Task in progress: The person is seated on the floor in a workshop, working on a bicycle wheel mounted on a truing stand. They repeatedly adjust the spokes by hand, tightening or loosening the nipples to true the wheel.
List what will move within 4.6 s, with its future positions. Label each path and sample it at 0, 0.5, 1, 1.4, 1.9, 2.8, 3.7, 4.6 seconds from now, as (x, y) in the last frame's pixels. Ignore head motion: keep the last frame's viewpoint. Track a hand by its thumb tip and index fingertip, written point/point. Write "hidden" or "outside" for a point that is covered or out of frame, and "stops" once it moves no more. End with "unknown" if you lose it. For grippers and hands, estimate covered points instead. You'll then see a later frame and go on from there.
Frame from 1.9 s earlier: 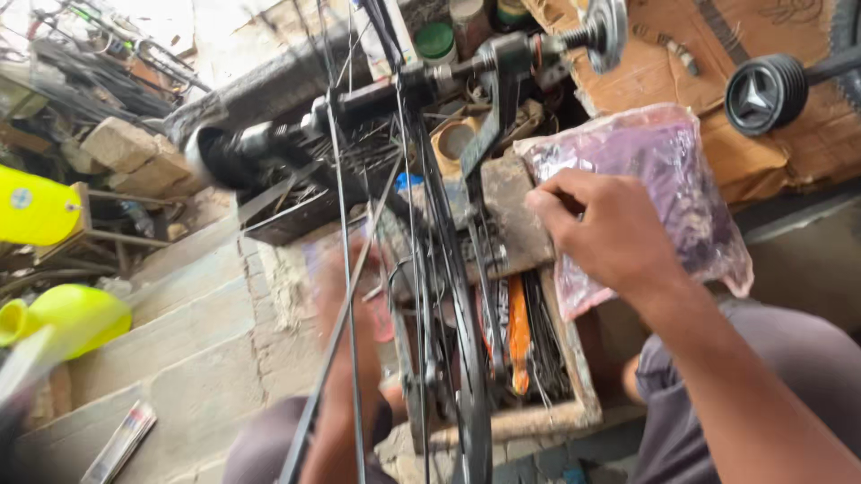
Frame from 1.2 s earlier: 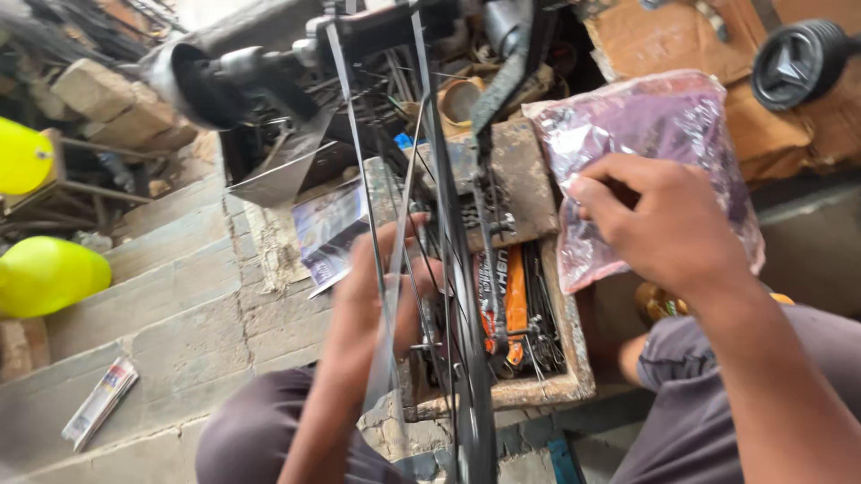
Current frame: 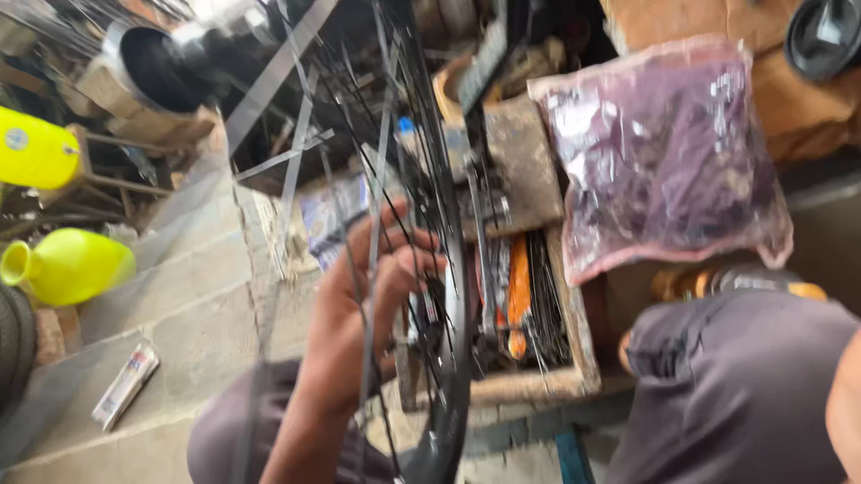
black spoked bicycle wheel: (383, 202) (376, 294) (362, 262) (378, 211) (384, 231) (383, 225) (378, 201) (389, 229)
left hand: (415, 254)/(407, 203) (406, 244)/(398, 189) (397, 254)/(398, 206) (388, 227)/(401, 204) (378, 222)/(406, 232) (424, 245)/(429, 223) (402, 229)/(419, 219) (409, 227)/(413, 202)
right hand: outside/(845, 351) outside/(800, 334) outside/(748, 296) (858, 61)/(723, 56) (530, 192)/(535, 178) (413, 196)/(411, 184) (403, 155)/(374, 169) (532, 229)/(549, 215)

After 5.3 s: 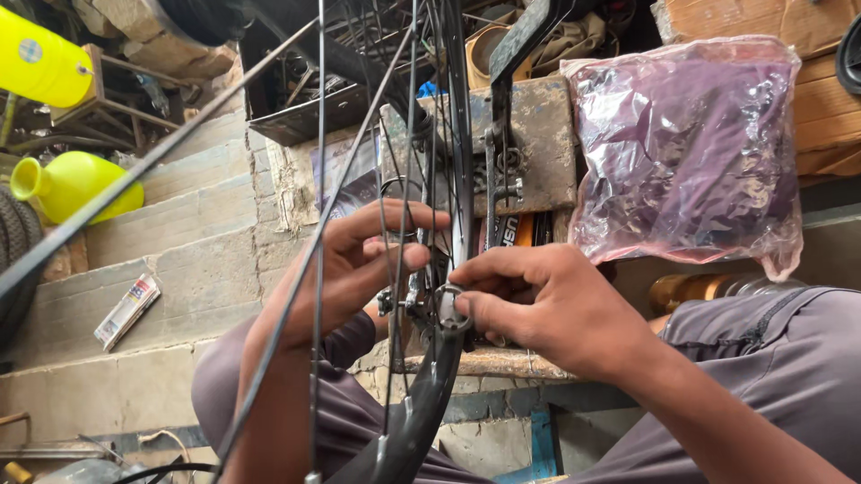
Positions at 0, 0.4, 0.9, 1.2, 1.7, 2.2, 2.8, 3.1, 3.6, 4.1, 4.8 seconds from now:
small round metal spoke wrench: (451, 308) (442, 299) (444, 291) (450, 286) (454, 266) (454, 263) (450, 262) (444, 263) (447, 270) (448, 224) (461, 272)
left hand: (421, 250)/(440, 229) (427, 246)/(444, 238) (431, 243)/(441, 250) (431, 247)/(449, 233) (430, 241)/(451, 235) (437, 245)/(455, 245) (432, 244)/(447, 226) (433, 246)/(453, 230) (437, 249)/(441, 232) (404, 198)/(414, 176) (453, 240)/(456, 235)
right hand: (467, 309)/(455, 287) (460, 306)/(450, 284) (453, 311)/(451, 266) (464, 283)/(454, 262) (471, 284)/(458, 250) (465, 278)/(460, 256) (450, 262)/(440, 250) (440, 273)/(440, 255) (459, 276)/(442, 255) (459, 231)/(457, 202) (476, 277)/(459, 261)

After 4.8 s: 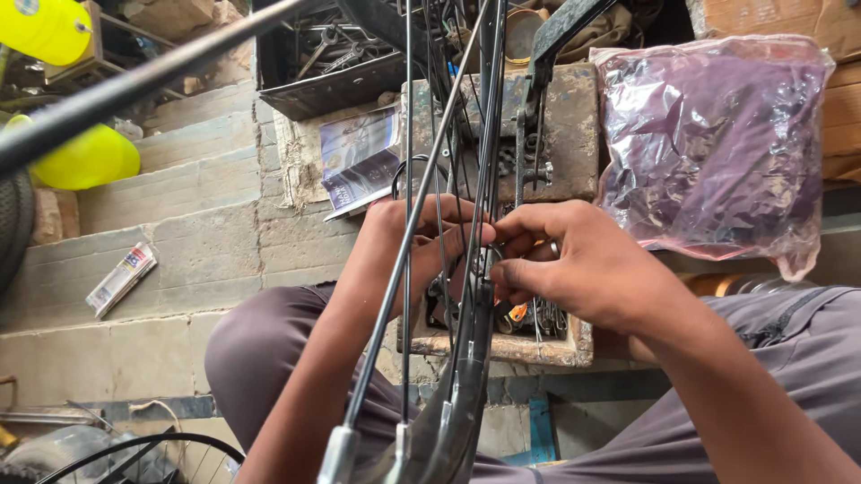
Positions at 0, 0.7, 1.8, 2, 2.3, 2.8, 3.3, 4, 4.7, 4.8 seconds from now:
black spoked bicycle wheel: (424, 208) (397, 203) (395, 204) (399, 209) (396, 205) (399, 212) (386, 210) stops
small round metal spoke wrench: (487, 262) (478, 258) (481, 259) (487, 256) (476, 253) (490, 233) (475, 245) (477, 242) (473, 250) (473, 253)
left hand: (483, 229)/(484, 224) (484, 233)/(479, 210) (483, 234)/(479, 216) (481, 237)/(484, 218) (414, 182)/(419, 160) (469, 201)/(473, 177) (460, 198)/(476, 174) (463, 195)/(478, 180) (460, 197)/(468, 210) (459, 198)/(463, 213)
right hand: (503, 268)/(485, 251) (489, 262)/(473, 245) (494, 263)/(474, 245) (494, 284)/(473, 254) (492, 249)/(467, 234) (508, 230)/(490, 209) (486, 241)/(474, 223) (489, 237)/(478, 213) (483, 263)/(479, 236) (486, 265)/(478, 238)

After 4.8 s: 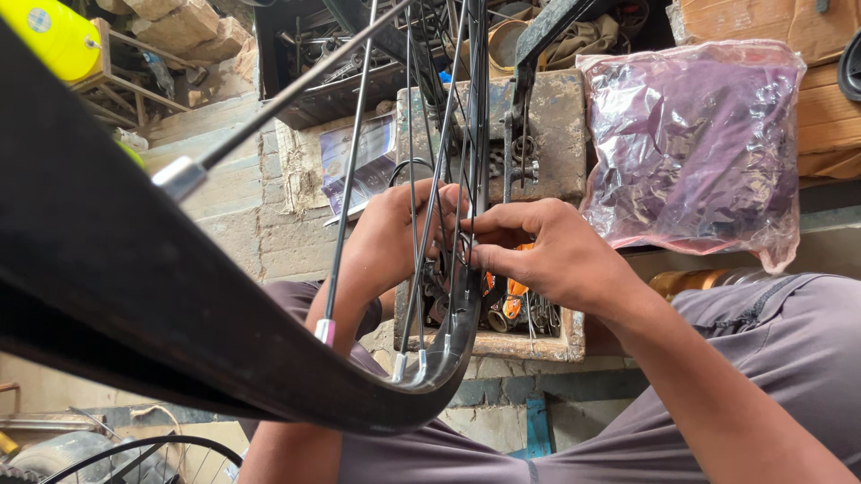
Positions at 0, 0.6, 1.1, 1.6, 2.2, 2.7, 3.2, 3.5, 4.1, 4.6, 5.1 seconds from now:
black spoked bicycle wheel: (377, 208) (376, 211) (381, 209) (380, 207) (376, 192) (380, 192) (377, 194) (369, 172) (367, 112) (367, 119) (371, 147)
small round metal spoke wrench: (464, 247) (467, 241) (480, 238) (478, 239) (473, 248) (473, 245) (476, 247) (475, 241) (471, 234) (476, 256) (477, 214)
left hand: (450, 197)/(455, 211) (457, 208)/(458, 222) (433, 170)/(446, 156) (462, 189)/(467, 170) (464, 195)/(459, 205) (478, 210)/(478, 226) (479, 207)/(463, 203) (467, 207)/(471, 203) (460, 185)/(453, 173) (467, 195)/(469, 178) (457, 194)/(466, 178)
right hand: (476, 258)/(469, 234) (481, 244)/(460, 220) (495, 230)/(468, 217) (492, 227)/(475, 212) (480, 256)/(473, 227) (472, 255)/(481, 236) (482, 248)/(471, 231) (485, 264)/(466, 222) (470, 247)/(468, 229) (484, 267)/(488, 256) (488, 210)/(482, 200)

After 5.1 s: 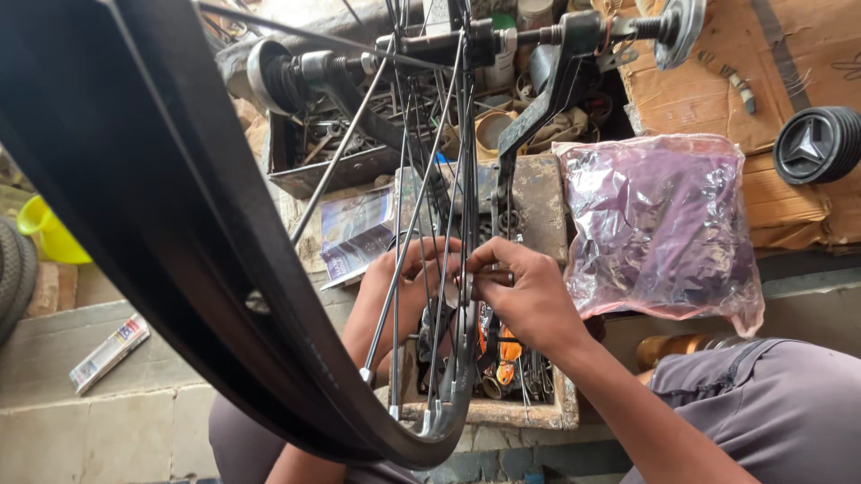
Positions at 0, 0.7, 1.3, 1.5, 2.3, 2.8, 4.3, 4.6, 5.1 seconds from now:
black spoked bicycle wheel: (370, 222) (374, 231) (374, 240) (371, 231) (375, 246) (384, 242) (377, 261) stops
small round metal spoke wrench: (467, 282) (460, 296) (462, 303) (465, 292) (469, 291) (471, 290) (484, 325) (473, 326) (479, 295)
left hand: (448, 264)/(456, 250) (451, 263)/(447, 271) (455, 270)/(453, 279) (457, 266)/(447, 266) (438, 243)/(436, 220) (463, 263)/(468, 251) (475, 294)/(467, 286) (461, 278)/(460, 273) (455, 274)/(457, 240)
right hand: (477, 279)/(471, 270) (470, 309)/(463, 291) (473, 312)/(465, 289) (463, 294)/(456, 279) (493, 286)/(482, 261) (486, 295)/(478, 273) (483, 351)/(463, 322) (483, 347)/(462, 320) (486, 303)/(476, 275)

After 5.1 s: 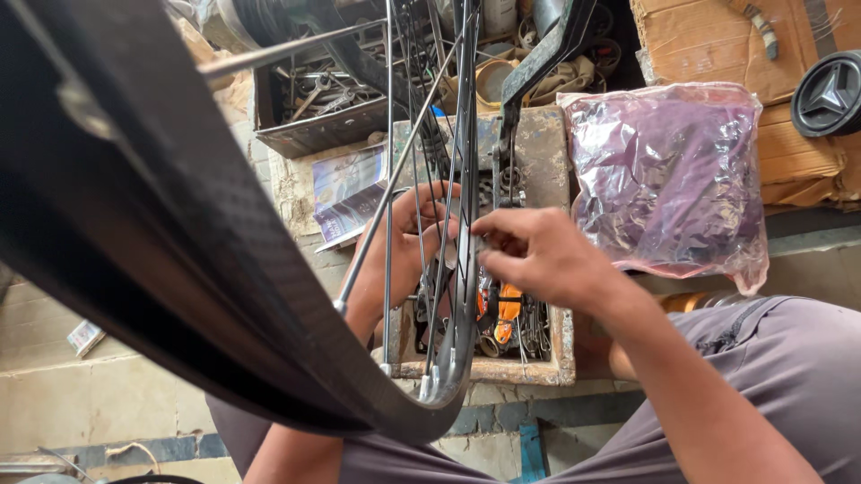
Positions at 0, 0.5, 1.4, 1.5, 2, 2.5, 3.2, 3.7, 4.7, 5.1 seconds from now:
black spoked bicycle wheel: (374, 215) (371, 217) (373, 211) (375, 210) (372, 220) (373, 226) (373, 232) (376, 228) (377, 230) (376, 237)
small round metal spoke wrench: (478, 250) (461, 266) (458, 264) (458, 262) (459, 264) (458, 269) (457, 270) (461, 273) (467, 260) (467, 267)
left hand: (452, 229)/(455, 193) (453, 293)/(451, 288) (467, 317)/(453, 312) (467, 313)/(445, 310) (448, 255)/(442, 230) (452, 239)/(450, 243) (453, 241)/(445, 248) (458, 239)/(447, 240) (462, 221)/(461, 209) (454, 223)/(448, 223)
right hand: (484, 258)/(474, 230) (472, 271)/(461, 250) (471, 269)/(458, 240) (470, 267)/(457, 238) (473, 270)/(463, 250) (463, 288)/(470, 271) (452, 281)/(463, 264) (475, 276)/(457, 255) (481, 263)/(476, 239) (480, 273)/(477, 254)

